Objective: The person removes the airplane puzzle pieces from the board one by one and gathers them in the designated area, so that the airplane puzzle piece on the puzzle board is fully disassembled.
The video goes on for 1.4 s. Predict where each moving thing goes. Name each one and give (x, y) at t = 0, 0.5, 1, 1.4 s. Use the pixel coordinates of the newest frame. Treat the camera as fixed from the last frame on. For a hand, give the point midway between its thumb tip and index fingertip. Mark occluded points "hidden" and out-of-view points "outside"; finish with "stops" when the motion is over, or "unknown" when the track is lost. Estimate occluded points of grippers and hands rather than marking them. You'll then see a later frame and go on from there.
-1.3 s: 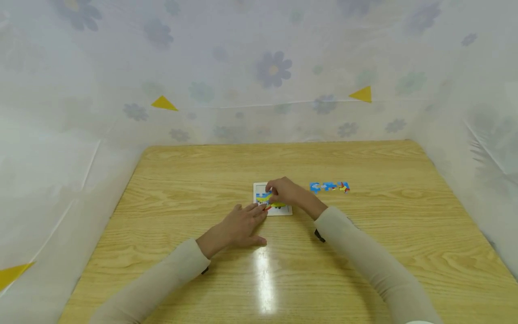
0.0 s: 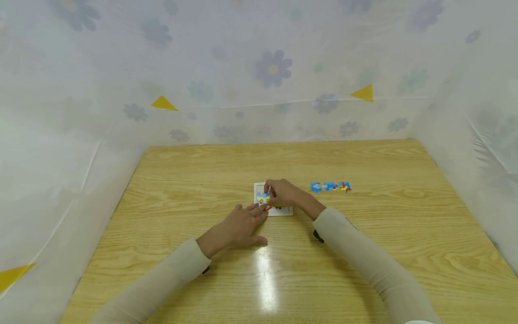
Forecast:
blue puzzle piece with yellow stripe: (262, 195) (262, 198) (265, 197) (275, 195)
right hand: (269, 199) (268, 195) (271, 194) (281, 191)

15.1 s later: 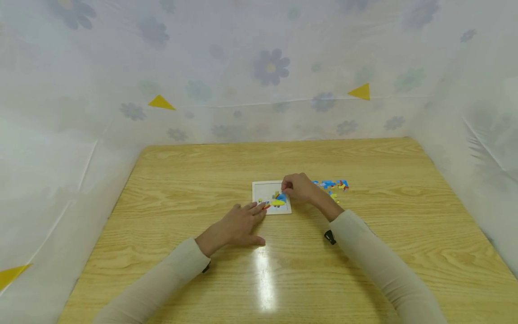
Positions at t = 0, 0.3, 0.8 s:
blue puzzle piece with yellow tab: (280, 196) (280, 195) (292, 194)
right hand: (286, 192) (287, 191) (297, 189)

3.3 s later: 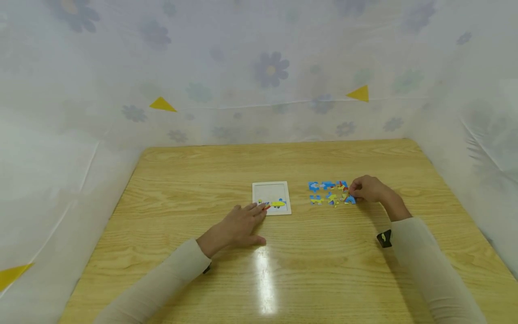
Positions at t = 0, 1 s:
right hand: (354, 195) (329, 188)

